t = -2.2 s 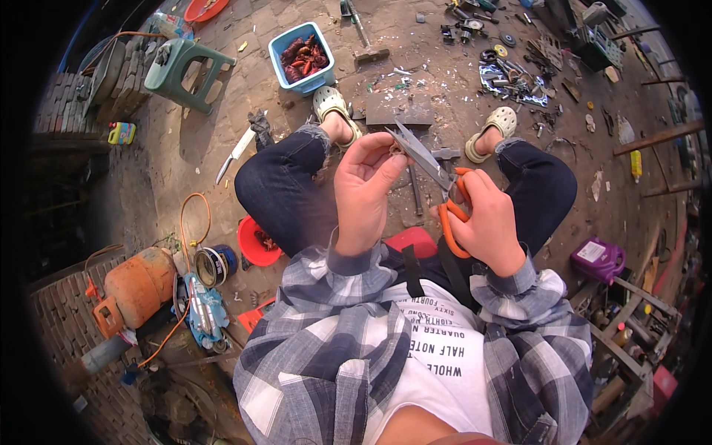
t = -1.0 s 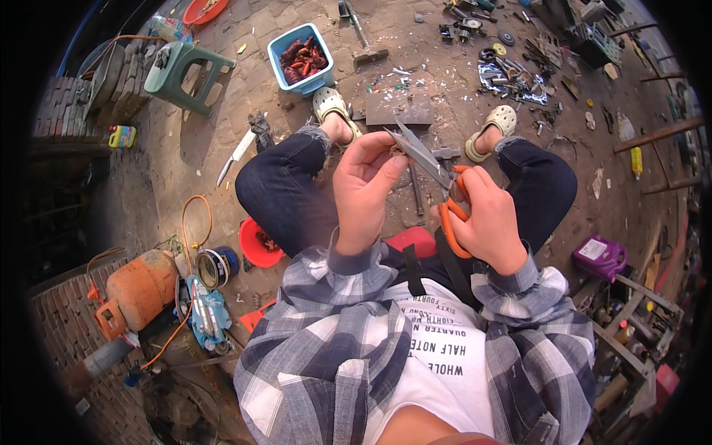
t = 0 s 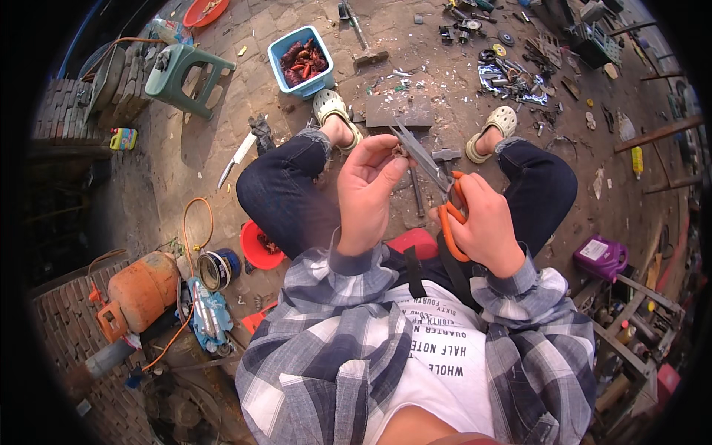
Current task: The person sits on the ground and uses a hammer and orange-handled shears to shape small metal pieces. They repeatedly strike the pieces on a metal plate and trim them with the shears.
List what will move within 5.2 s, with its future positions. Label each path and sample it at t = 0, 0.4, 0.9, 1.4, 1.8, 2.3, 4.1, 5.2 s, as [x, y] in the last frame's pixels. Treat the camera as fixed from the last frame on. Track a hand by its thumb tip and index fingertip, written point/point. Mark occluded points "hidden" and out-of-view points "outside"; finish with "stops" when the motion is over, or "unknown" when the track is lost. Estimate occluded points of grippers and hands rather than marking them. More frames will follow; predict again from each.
orange-handled shears: [445, 186] [446, 183] [445, 184] [454, 183] [454, 185] [469, 178] [467, 128] [442, 161]
left hand: [402, 161]/[395, 139] [401, 162]/[394, 140] [400, 163]/[394, 140] [400, 162]/[394, 141] [394, 157]/[386, 138] [390, 154]/[392, 135] [410, 170]/[406, 149] [394, 155]/[381, 135]
right hand: [436, 212]/[459, 190] [438, 211]/[459, 182] [439, 212]/[459, 183] [439, 209]/[461, 184] [442, 206]/[464, 186] [451, 202]/[475, 184] [427, 156]/[436, 156] [426, 190]/[449, 166]

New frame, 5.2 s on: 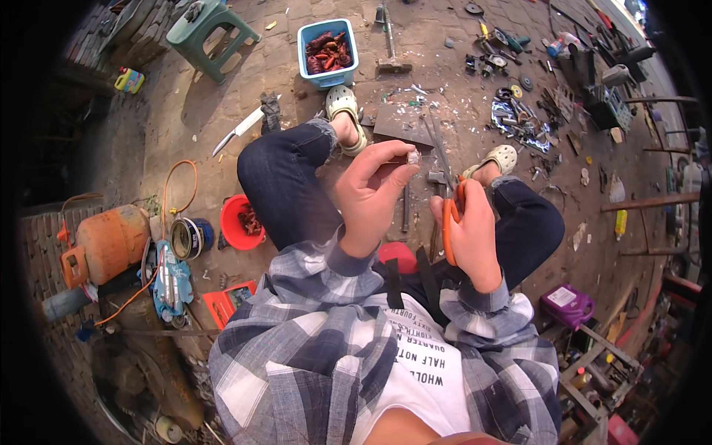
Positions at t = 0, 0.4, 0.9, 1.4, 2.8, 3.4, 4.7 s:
orange-handled shears: [451, 184] [448, 187] [464, 177] [446, 189] [449, 189] [444, 187] [442, 187]
small metal ring piece: [413, 158] [408, 155] stops
left hand: [411, 167]/[405, 144] [408, 164]/[404, 143] [402, 163]/[406, 144] [396, 158]/[402, 140] [395, 156]/[408, 149] [404, 165]/[401, 142] [399, 162]/[398, 149]

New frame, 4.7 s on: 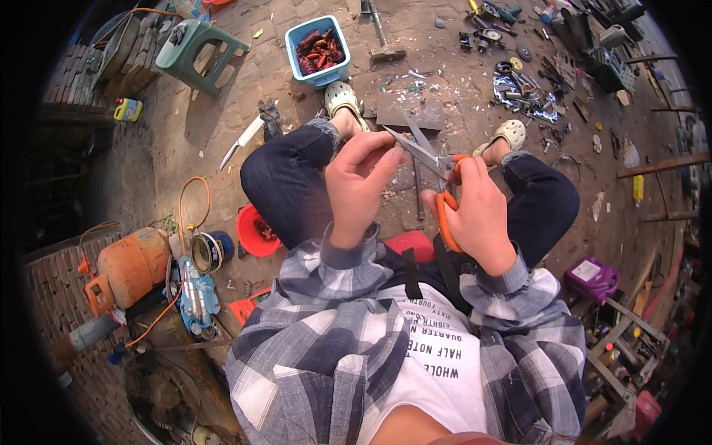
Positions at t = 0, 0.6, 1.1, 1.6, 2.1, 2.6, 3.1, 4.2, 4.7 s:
orange-handled shears: [445, 172] [435, 184] [445, 173] [443, 171] [441, 175] [448, 176] [442, 171] stops
left hand: [396, 153]/[394, 140] [389, 151]/[397, 137] [393, 151]/[394, 134] [394, 152]/[398, 140] [392, 151]/[400, 140] [400, 155]/[397, 137] [403, 158]/[394, 136] [402, 160]/[381, 124] [400, 162]/[370, 119]
right hand: [428, 194]/[456, 168] [420, 207]/[442, 200] [429, 195]/[456, 168] [427, 193]/[457, 165] [425, 196]/[453, 172] [429, 195]/[454, 173] [423, 194]/[455, 167] stops

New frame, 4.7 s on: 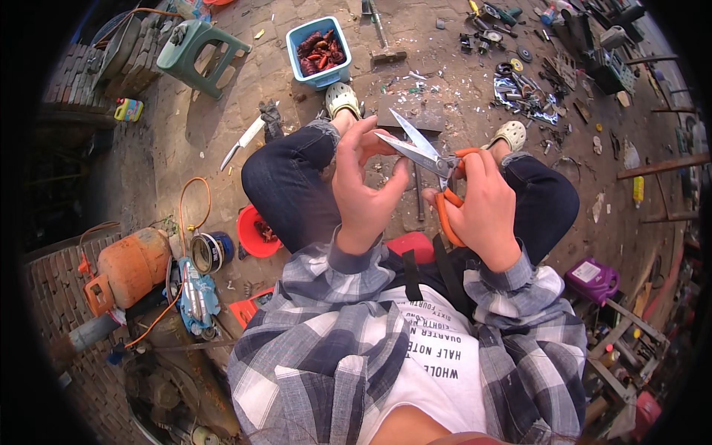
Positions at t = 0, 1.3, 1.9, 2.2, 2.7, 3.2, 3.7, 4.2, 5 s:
right hand: [428, 193]/[461, 167] [433, 192]/[463, 161] [430, 196]/[459, 169] [430, 197]/[460, 168] [431, 199]/[458, 165] [434, 195]/[461, 162] [434, 199]/[460, 167] [434, 197]/[460, 164] [430, 205]/[449, 194]

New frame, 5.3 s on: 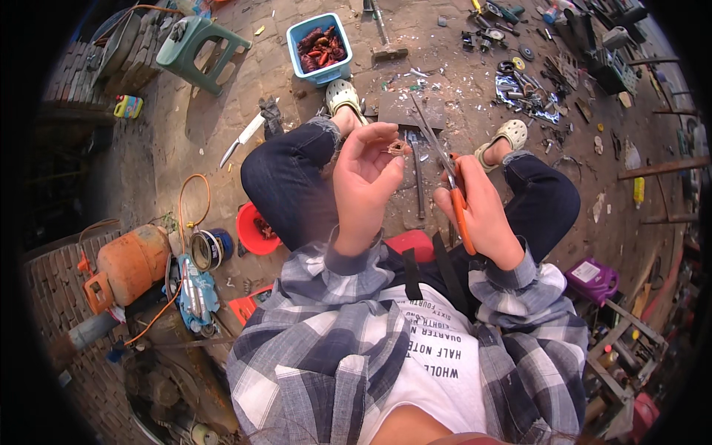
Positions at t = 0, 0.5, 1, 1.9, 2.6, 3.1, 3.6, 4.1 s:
orange-handled shears: [451, 172] [490, 154] [489, 140] [456, 170] [446, 170] [432, 171] stops
small metal ring piece: [398, 148] [406, 151] [424, 162] [404, 156] [395, 155] [388, 153] stops
left hand: [402, 163]/[389, 126] [411, 165]/[388, 125] [425, 177]/[411, 132] [409, 170]/[383, 122] [400, 162]/[372, 123] [395, 157]/[375, 126] stops
right hand: [434, 194]/[453, 175] [437, 176]/[456, 165] [440, 159]/[458, 152] [432, 199]/[465, 164] [428, 197]/[462, 167] [426, 200]/[451, 170] [419, 200]/[451, 169] [419, 198]/[451, 172]

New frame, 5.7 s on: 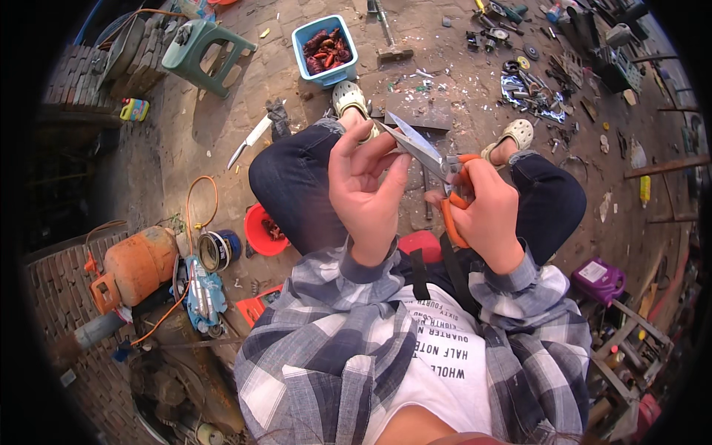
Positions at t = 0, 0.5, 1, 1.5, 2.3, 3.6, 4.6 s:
orange-handled shears: [447, 172] [464, 177] [460, 175] [456, 181] [452, 183] [483, 163] [462, 172]
small metal ring piece: [400, 149] [403, 147] [409, 149] [396, 150] [392, 153] [421, 184] [409, 156]
left hand: [402, 159]/[364, 124] [397, 155]/[381, 130] [409, 162]/[397, 138] [398, 158]/[394, 139] [390, 159]/[398, 140] [437, 203]/[416, 180] [414, 167]/[403, 139]
right hand: [431, 196]/[465, 176] [442, 194]/[458, 190] [441, 195]/[448, 192] [436, 201]/[444, 197] [432, 204]/[443, 198] [438, 187]/[445, 156] [429, 203]/[467, 166]

